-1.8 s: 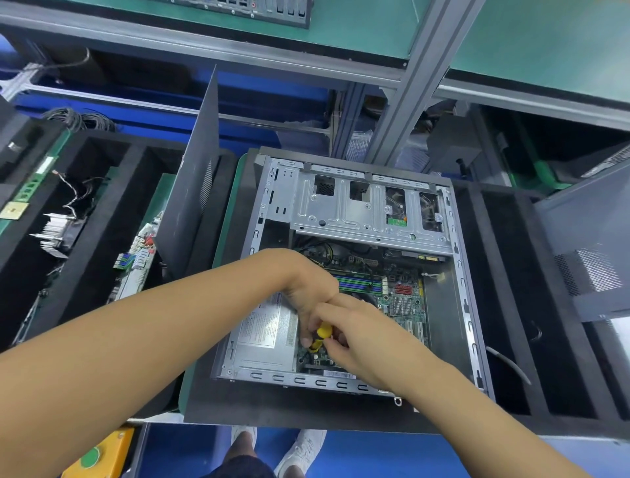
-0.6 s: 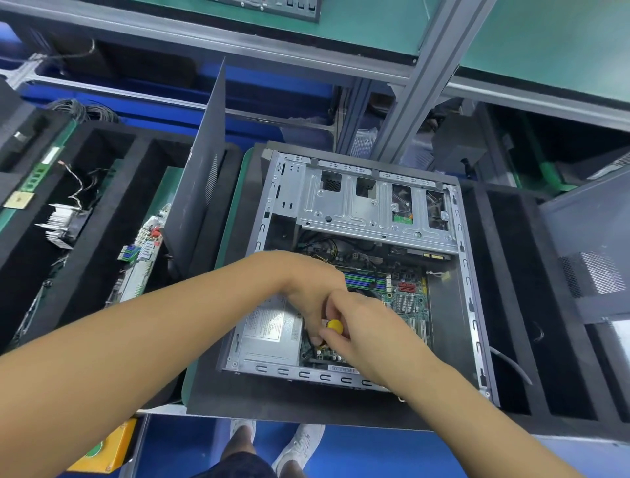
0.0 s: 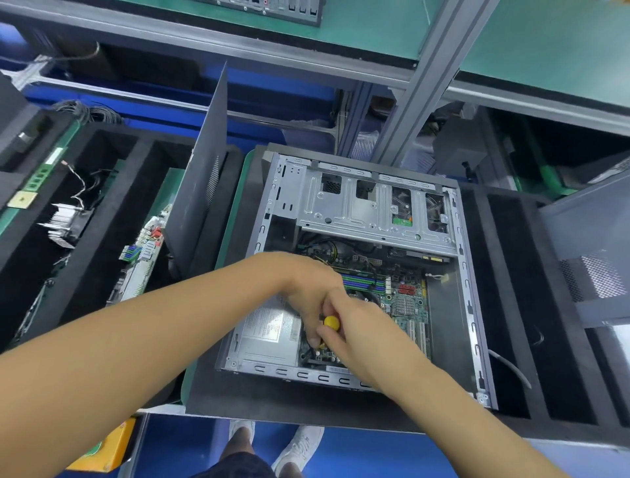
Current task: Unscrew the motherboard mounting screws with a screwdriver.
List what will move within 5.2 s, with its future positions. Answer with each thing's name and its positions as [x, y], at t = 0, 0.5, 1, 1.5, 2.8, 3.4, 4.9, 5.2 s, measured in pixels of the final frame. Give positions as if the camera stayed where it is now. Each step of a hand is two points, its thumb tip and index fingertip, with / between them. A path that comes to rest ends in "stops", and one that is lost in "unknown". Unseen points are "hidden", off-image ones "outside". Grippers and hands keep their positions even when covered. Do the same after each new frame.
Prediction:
yellow and black screwdriver: [330, 326] [331, 325] [331, 322] [333, 325] [322, 338] [352, 316] outside outside
left hand: [319, 347]/[326, 327] [319, 347]/[323, 325] [322, 342]/[323, 320] [320, 336]/[321, 317] [315, 292]/[328, 311] [322, 293]/[347, 299] [505, 351]/[497, 360] [537, 327]/[518, 342]
right hand: [316, 324]/[328, 313] [315, 324]/[330, 308] [312, 323]/[333, 307] [315, 331]/[319, 322] [326, 336]/[325, 332] [365, 309]/[364, 309] outside outside

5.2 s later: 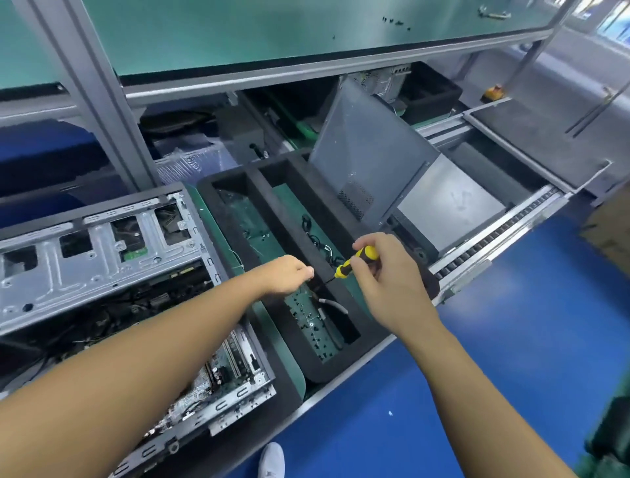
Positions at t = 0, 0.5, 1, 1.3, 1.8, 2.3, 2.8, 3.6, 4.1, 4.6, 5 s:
yellow and black screwdriver: [350, 265] [242, 251] [172, 295] [166, 308] [164, 308] [163, 306] [164, 307] [165, 306] [170, 306] [159, 293] [155, 295]
left hand: [310, 269]/[306, 289] [181, 262]/[202, 268] [148, 334]/[164, 322] [167, 322]/[182, 304] [179, 314]/[190, 308] [185, 313]/[190, 308] [187, 313]/[192, 308] [188, 313]/[197, 307] [191, 315]/[190, 310] [184, 313]/[182, 310] [182, 317]/[175, 310]
right hand: [354, 259]/[353, 253] [253, 206]/[262, 221] [161, 290]/[175, 277] [158, 299]/[170, 291] [160, 294]/[170, 286] [156, 294]/[165, 287] [156, 295]/[165, 286] [188, 297]/[161, 295] [149, 281]/[187, 272] [143, 296]/[151, 281] [148, 291]/[155, 279]

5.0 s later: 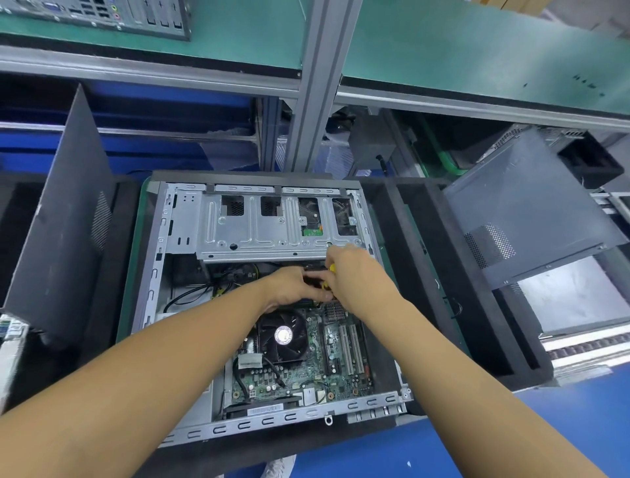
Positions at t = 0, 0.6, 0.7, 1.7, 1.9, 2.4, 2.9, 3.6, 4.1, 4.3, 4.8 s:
left hand: [332, 303]/[327, 293] [332, 303]/[330, 293] [334, 300]/[335, 283] [333, 295]/[332, 290] [335, 299]/[328, 295] [329, 298]/[328, 296] [330, 296]/[333, 288] [331, 296]/[329, 295] [331, 294]/[337, 286] [334, 298]/[330, 295] [329, 294]/[328, 294]
right hand: [325, 272]/[330, 263] [327, 267]/[338, 263] [335, 268]/[336, 266] [335, 272]/[329, 262] [327, 265]/[345, 263] [331, 271]/[333, 264] [337, 274]/[327, 267] [336, 273]/[334, 265] [339, 274]/[328, 264] [326, 264]/[343, 261] [343, 273]/[334, 263]

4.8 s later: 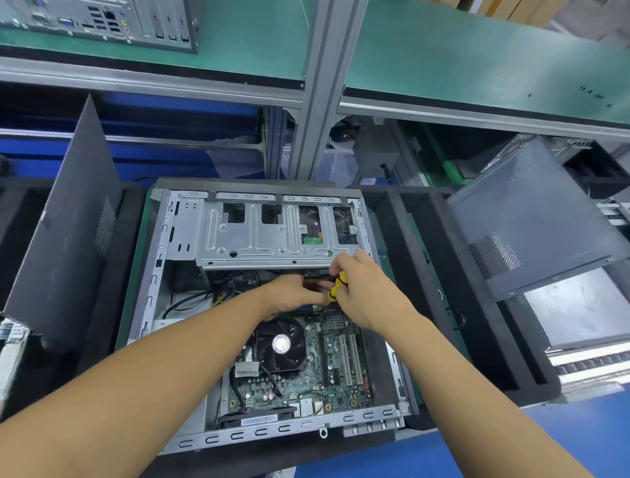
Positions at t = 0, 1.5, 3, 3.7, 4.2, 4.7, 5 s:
yellow and black screwdriver: [337, 287] [334, 289] [359, 281] [485, 268] [542, 321] [521, 297] [455, 271]
left hand: [329, 303]/[327, 303] [332, 310]/[329, 304] [331, 319]/[331, 309] [432, 299]/[437, 295] [433, 325]/[447, 338] [438, 278]/[461, 292] [378, 244]/[402, 259]
right hand: [342, 282]/[333, 272] [325, 273]/[343, 272] [369, 260]/[369, 262] [508, 257]/[508, 258] [562, 314]/[563, 315] [548, 287]/[545, 291] [482, 255]/[479, 261]

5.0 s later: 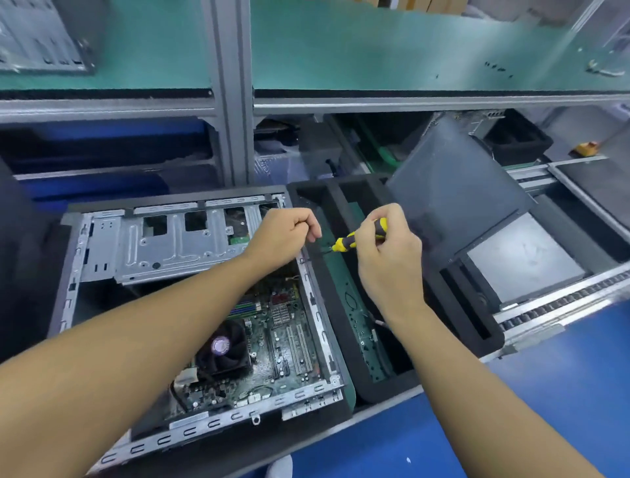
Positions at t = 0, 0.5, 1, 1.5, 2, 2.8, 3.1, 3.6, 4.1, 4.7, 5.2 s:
yellow and black screwdriver: [348, 241] [290, 272] [289, 277] [289, 279] [288, 279] [283, 292] [286, 288] [287, 282] [284, 285] [287, 286] [285, 282]
left hand: [295, 231]/[317, 241] [268, 296]/[278, 299] [285, 303]/[293, 291] [295, 299]/[298, 299] [289, 296]/[293, 296] [279, 300]/[294, 296] [276, 300]/[292, 295] [294, 296]/[298, 300] [290, 292]/[297, 288] [297, 297]/[294, 294] [295, 293]/[292, 292]
right hand: [369, 223]/[367, 229] [282, 273]/[291, 268] [282, 273]/[291, 269] [280, 275]/[290, 269] [275, 281]/[297, 277] [284, 280]/[296, 278] [296, 280]/[295, 275] [280, 284]/[285, 271] [278, 275]/[286, 264] [276, 266]/[300, 263] [285, 281]/[279, 264]

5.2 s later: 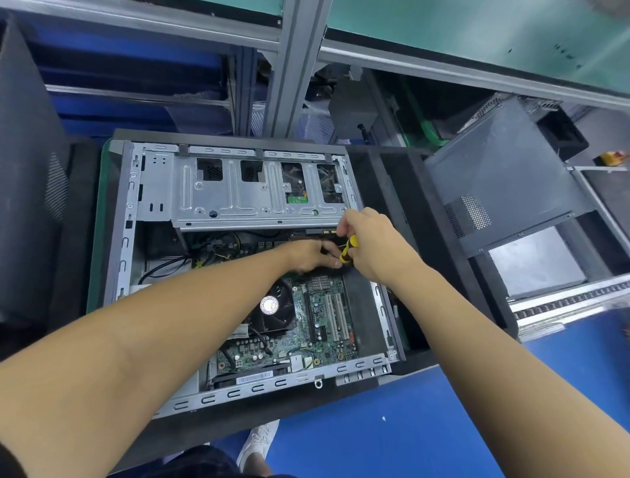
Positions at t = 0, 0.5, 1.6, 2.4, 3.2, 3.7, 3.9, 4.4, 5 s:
left hand: [344, 263]/[341, 261] [345, 265]/[339, 264] [341, 268]/[338, 265] [312, 257]/[305, 255] [310, 259]/[308, 255] [310, 259]/[312, 250] stops
right hand: [348, 251]/[343, 233] [341, 238]/[359, 234] [338, 246]/[355, 229] [347, 242]/[338, 231] [340, 245]/[343, 231] [338, 251]/[341, 248] [342, 246]/[338, 230] [350, 247]/[342, 239] [353, 248]/[339, 237]

